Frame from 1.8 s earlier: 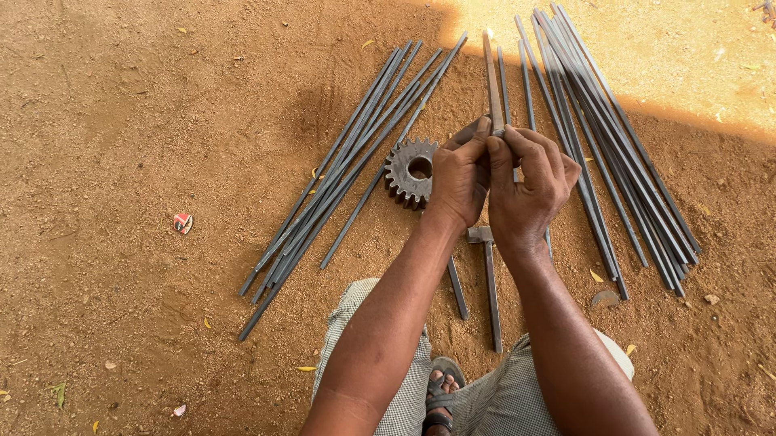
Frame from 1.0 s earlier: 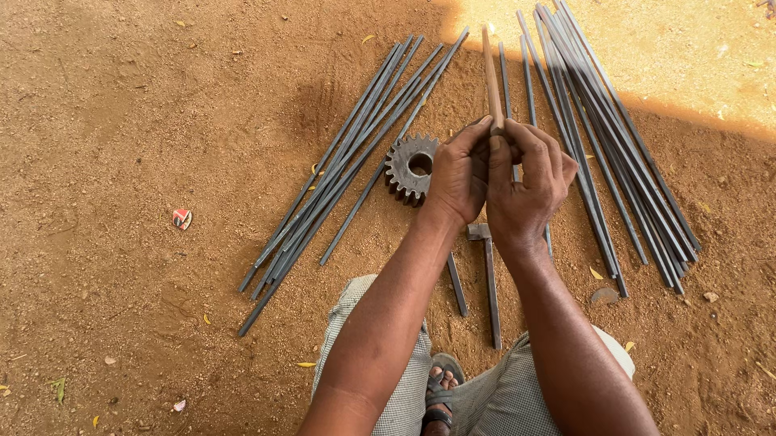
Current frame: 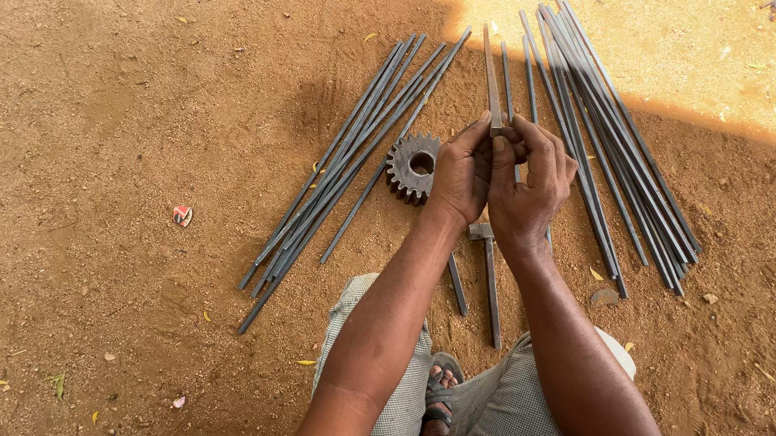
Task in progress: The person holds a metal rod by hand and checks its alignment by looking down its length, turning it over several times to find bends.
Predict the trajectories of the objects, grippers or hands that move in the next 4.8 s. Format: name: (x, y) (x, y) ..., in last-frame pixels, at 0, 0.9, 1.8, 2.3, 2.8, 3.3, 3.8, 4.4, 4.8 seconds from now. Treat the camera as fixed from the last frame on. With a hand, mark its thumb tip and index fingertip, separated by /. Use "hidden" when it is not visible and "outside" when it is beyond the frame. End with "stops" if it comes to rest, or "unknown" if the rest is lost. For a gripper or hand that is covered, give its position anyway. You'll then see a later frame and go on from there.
left hand: (481, 119)/(509, 128) (476, 123)/(509, 126) (481, 115)/(503, 128) (477, 116)/(497, 136) (496, 128)/(501, 125) (493, 132)/(494, 123) (487, 132)/(489, 121) stops
right hand: (500, 140)/(519, 122) (497, 140)/(521, 117) (487, 149)/(504, 121) (495, 137)/(499, 121) (498, 141)/(513, 128) (500, 138)/(510, 126) (496, 138)/(508, 129) (492, 135)/(549, 101) (489, 136)/(547, 100)

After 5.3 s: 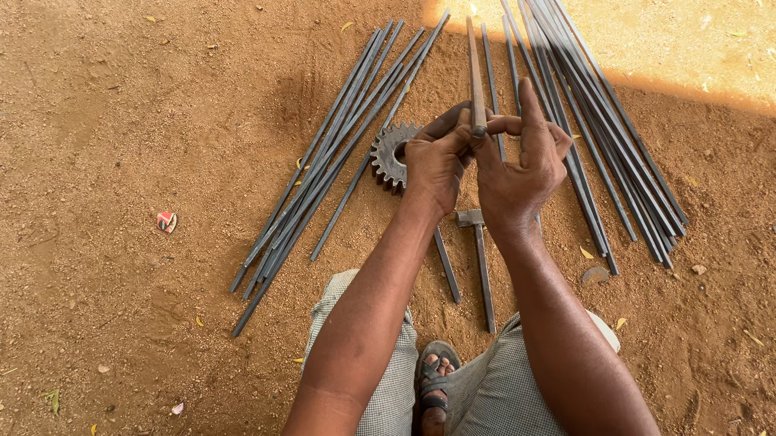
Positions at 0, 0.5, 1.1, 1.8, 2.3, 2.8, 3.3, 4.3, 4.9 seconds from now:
square metal rod: (475, 75) (478, 76) (478, 80) (478, 82) (477, 82) (475, 83) (466, 81) (472, 91) (474, 90)
right hand: (475, 122)/(528, 84) (479, 124)/(527, 85) (472, 128)/(491, 113) (466, 135)/(481, 129) (465, 138)/(493, 102) (481, 145)/(486, 92) (453, 117)/(481, 66) (469, 93)/(482, 47) (478, 91)/(480, 50)

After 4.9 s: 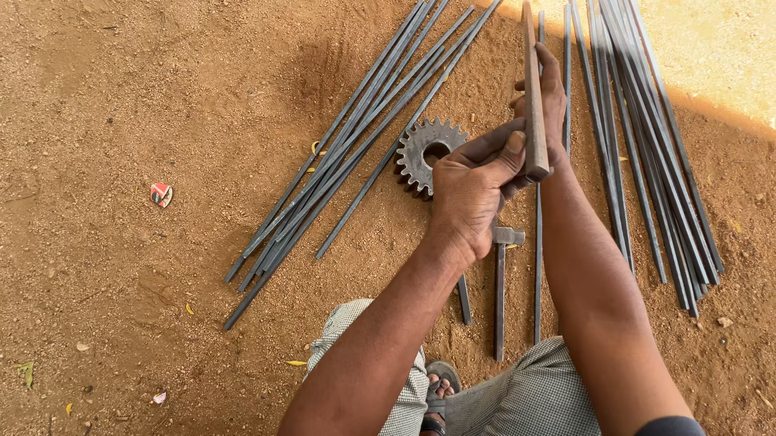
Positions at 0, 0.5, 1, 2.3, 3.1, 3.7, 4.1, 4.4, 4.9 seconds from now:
left hand: (520, 143)/(524, 131) (523, 139)/(526, 130) (517, 136)/(525, 131) (518, 141)/(535, 141) (519, 130)/(535, 136) (520, 135)/(536, 139) (516, 141)/(539, 137) (520, 144)/(540, 141) (517, 144)/(536, 143)
right hand: (529, 87)/(540, 39) (540, 72)/(541, 54) (527, 74)/(541, 42) (543, 80)/(538, 57) (556, 81)/(547, 85) (556, 96)/(539, 61) (542, 87)/(536, 53) (538, 90)/(536, 56) (539, 94)/(536, 50)

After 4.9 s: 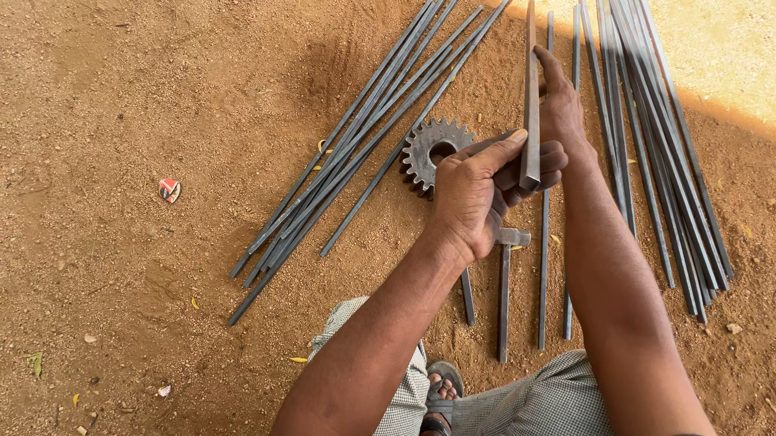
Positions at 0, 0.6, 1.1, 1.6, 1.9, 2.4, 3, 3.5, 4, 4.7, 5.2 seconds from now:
square metal rod: (531, 93) (520, 100) (519, 109) (518, 110) (516, 110) (516, 111) (521, 106) (518, 99) (519, 99) (500, 158) (496, 156)
left hand: (515, 139)/(535, 139) (505, 138)/(514, 146) (504, 125)/(526, 141) (497, 126)/(525, 142) (499, 127)/(523, 138) (502, 128)/(523, 136) (503, 123)/(527, 144) (490, 111)/(525, 132) (521, 120)/(532, 131) (496, 172)/(504, 192) (496, 173)/(511, 190)
right hand: (543, 91)/(540, 47) (521, 117)/(533, 52) (522, 110)/(535, 50) (526, 107)/(534, 52) (520, 111)/(533, 53) (518, 108)/(531, 48) (517, 127)/(516, 129) (532, 129)/(531, 118) (530, 150)/(540, 110) (520, 141)/(527, 97) (526, 147)/(532, 89)

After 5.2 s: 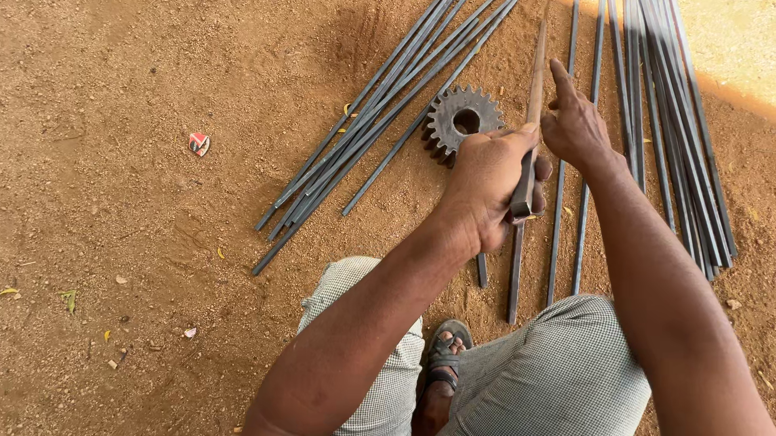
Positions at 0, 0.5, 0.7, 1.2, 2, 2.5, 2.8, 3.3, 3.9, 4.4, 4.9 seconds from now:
square metal rod: (533, 109) (523, 112) (527, 114) (530, 119) (531, 126) (528, 133) stops
left hand: (533, 126)/(544, 144) (520, 134)/(530, 154) (523, 141)/(540, 168) (532, 139)/(551, 171) (534, 141)/(560, 178) (541, 160)/(551, 188) (541, 161)/(551, 187) (540, 150)/(554, 181) (531, 133)/(556, 159) (533, 141)/(554, 162) (537, 143)/(553, 163)
right hand: (552, 119)/(563, 61) (531, 107)/(548, 50) (532, 99)/(547, 40) (538, 90)/(552, 34) (543, 88)/(557, 42) (556, 63)/(542, 43) (554, 84)/(545, 41) (553, 78)/(561, 45) (546, 85)/(551, 39) (555, 79)/(547, 40) (553, 83)/(551, 37)

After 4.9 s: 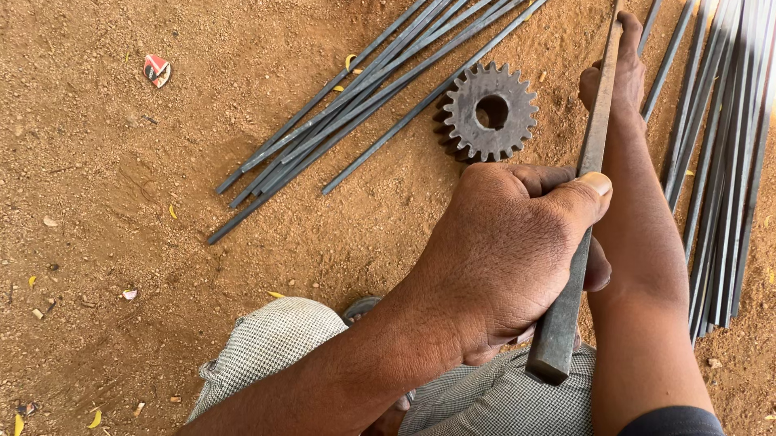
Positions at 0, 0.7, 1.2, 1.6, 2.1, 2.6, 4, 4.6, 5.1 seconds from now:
square metal rod: (589, 163) (592, 159) (591, 156) (589, 156) (588, 155) (587, 161) (587, 147) (590, 146) (600, 151)
left hand: (599, 187)/(607, 211) (594, 171)/(614, 216) (586, 172)/(608, 212) (583, 168)/(606, 209) (582, 168)/(601, 212) (584, 175)/(606, 214) (585, 163)/(594, 206) (585, 155)/(596, 182) (587, 127)/(603, 191)
right hand: (610, 72)/(628, 11) (584, 106)/(602, 68) (604, 86)/(636, 15) (599, 88)/(632, 12) (589, 50)/(626, 9) (567, 77)/(606, 41) (575, 119)/(579, 109) (619, 140)/(610, 116) (627, 144)/(630, 120)

